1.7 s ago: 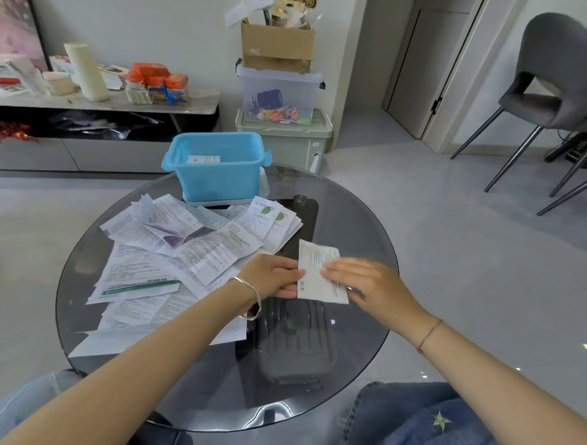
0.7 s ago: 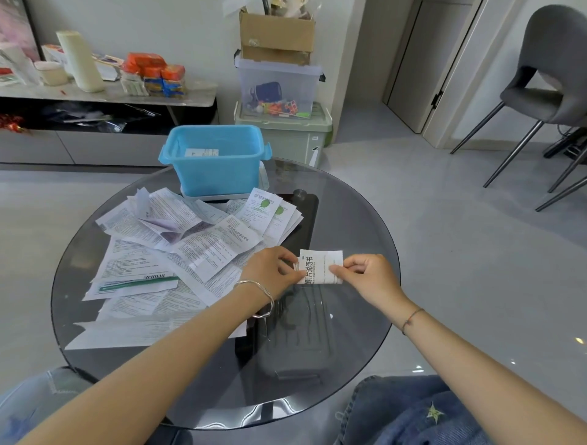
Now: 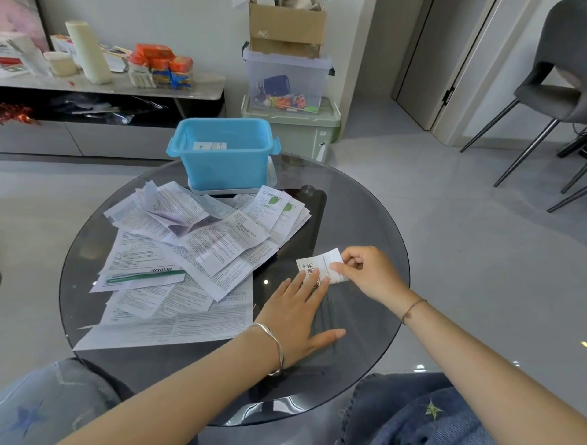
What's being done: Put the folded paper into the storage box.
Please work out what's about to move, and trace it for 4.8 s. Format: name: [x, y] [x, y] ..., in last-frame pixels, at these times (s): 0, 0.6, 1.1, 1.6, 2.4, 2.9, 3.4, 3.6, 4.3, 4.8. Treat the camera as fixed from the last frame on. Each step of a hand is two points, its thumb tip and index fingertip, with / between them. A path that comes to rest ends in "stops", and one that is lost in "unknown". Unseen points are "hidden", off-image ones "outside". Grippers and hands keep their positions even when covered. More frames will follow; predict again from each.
white leaflet with bold black title: [321, 268] [325, 274] [325, 276] [325, 276] [327, 278] [325, 277] [329, 248] [327, 260] [319, 245] [321, 255]
left hand: [349, 335]/[329, 270] [347, 338]/[323, 274] [348, 346]/[324, 275] [344, 333]/[325, 275] [337, 337]/[318, 276] [334, 332]/[317, 279] [320, 248]/[309, 241] [317, 256]/[310, 275] [307, 244]/[310, 238] [314, 250]/[313, 238]
right hand: [330, 265]/[342, 273] [333, 267]/[346, 277] [332, 270]/[347, 277] [345, 276]/[338, 265] [363, 305]/[349, 295] [332, 293]/[327, 280] [349, 255]/[334, 243] [342, 239]/[330, 252] [333, 250]/[320, 240] [347, 240]/[323, 238]

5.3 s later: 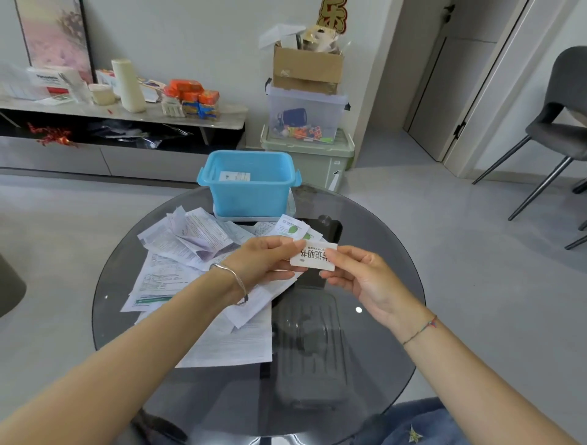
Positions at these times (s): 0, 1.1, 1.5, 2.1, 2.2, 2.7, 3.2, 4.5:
white leaflet with bold black title: [314, 255] [230, 172] [233, 167] stops
white leaflet with green leaf logo: [287, 231] [287, 231] [287, 231] [287, 231] [287, 231] [280, 231] [337, 223] [343, 296]
left hand: [305, 241]/[308, 250] [215, 167]/[208, 153] [230, 161]/[217, 141] [288, 246]/[279, 215] [287, 256]/[275, 226] [291, 253]/[272, 219] [329, 213]/[329, 213] [339, 310]/[334, 291]
right hand: [326, 254]/[319, 253] [238, 170]/[242, 170] [245, 142]/[247, 140] [300, 233]/[306, 229] [297, 238]/[305, 236] [286, 221]/[290, 224] [354, 204]/[348, 207] [357, 299]/[356, 304]

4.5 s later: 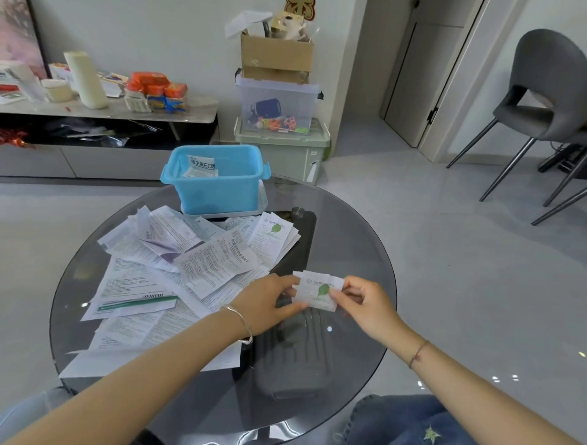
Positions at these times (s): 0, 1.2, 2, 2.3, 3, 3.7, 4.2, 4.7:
white leaflet with green leaf logo: [317, 290] [312, 286] [312, 288] [310, 287] [311, 289] [310, 288] [307, 290] [307, 278]
left hand: [312, 305]/[308, 286] [321, 345]/[306, 286] [322, 348]/[308, 286] [318, 348]/[309, 287] [333, 353]/[317, 295] [325, 343]/[295, 306] [306, 337]/[305, 295] [307, 324]/[298, 271]
right hand: [330, 292]/[330, 297] [323, 279]/[329, 285] [321, 278]/[332, 275] [326, 306]/[315, 303] [342, 326]/[329, 311] [325, 310]/[326, 306] [323, 300]/[316, 296] [317, 277]/[320, 275]

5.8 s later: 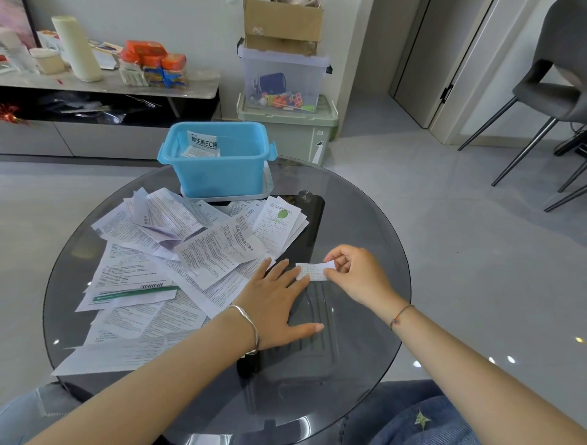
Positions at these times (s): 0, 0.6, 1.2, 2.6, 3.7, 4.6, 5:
white leaflet with green leaf logo: [315, 272] [311, 271] [313, 273] [195, 149] stops
white leaflet with green leaf logo: hidden hidden hidden hidden hidden [341, 247] [352, 260]
white leaflet with green leaf logo: [275, 224] [275, 224] [275, 224] [275, 224] [273, 227] [308, 248] [295, 244]
left hand: [322, 325]/[313, 268] [327, 328]/[313, 266] [321, 333]/[305, 270] [201, 167]/[170, 133] [272, 221]/[265, 193] [291, 218]/[289, 224] [316, 221]/[305, 210]
right hand: [326, 270]/[324, 265] [326, 293]/[318, 279] [334, 289]/[334, 276] [207, 147]/[222, 138] [289, 213]/[291, 212] [353, 212]/[348, 212] [373, 224]/[365, 226]

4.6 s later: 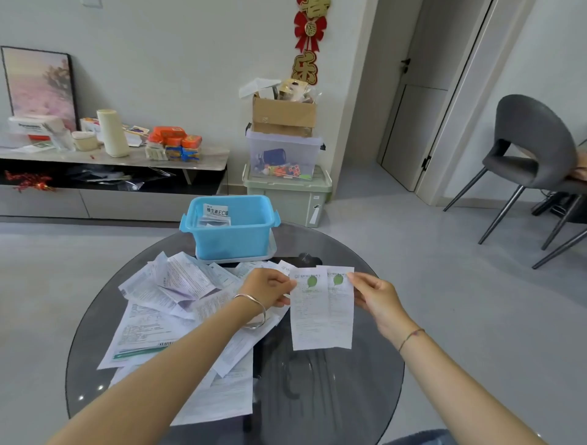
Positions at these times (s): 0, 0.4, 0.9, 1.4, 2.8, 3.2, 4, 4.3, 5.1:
white leaflet with green leaf logo: [339, 307] [350, 319] [338, 313] [326, 337] [321, 333] [319, 333] stops
white leaflet with green leaf logo: [310, 308] [298, 305] [298, 315] stops
left hand: [295, 281]/[293, 287] [317, 284]/[307, 274] [316, 306]/[317, 302] [306, 357]/[312, 317] [315, 382]/[315, 339] [315, 383]/[314, 340] [336, 391]/[324, 341] [317, 394]/[308, 341] [322, 383]/[313, 332]
right hand: [348, 276]/[343, 276] [366, 287]/[359, 289] [357, 312]/[337, 301] [335, 338]/[337, 348] [319, 325]/[326, 329] [333, 344]/[320, 340] [360, 375]/[339, 358] [353, 371]/[339, 358] [331, 343]/[324, 344]

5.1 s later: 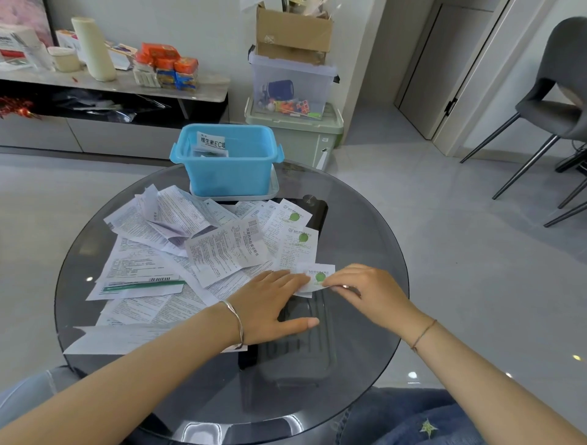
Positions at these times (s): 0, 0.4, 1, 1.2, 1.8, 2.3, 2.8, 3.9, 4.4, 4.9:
white leaflet with green leaf logo: [316, 277] [318, 272] [316, 273] [316, 273] [319, 272] [318, 276] [321, 276] [237, 136] [206, 147] [196, 132]
left hand: [319, 323]/[312, 273] [317, 313]/[314, 258] [318, 322]/[312, 267] [319, 327]/[311, 269] [322, 326]/[311, 271] [328, 330]/[313, 271] [333, 324]/[319, 273] [214, 175]/[199, 147] [200, 168]/[198, 145] [216, 165]/[215, 151]
right hand: [331, 285]/[324, 286] [328, 270]/[330, 274] [325, 269]/[329, 271] [324, 267]/[327, 271] [327, 295]/[316, 284] [346, 297]/[333, 288] [328, 297]/[326, 282] [260, 141]/[258, 135] [221, 143]/[228, 140] [228, 116]/[235, 115]

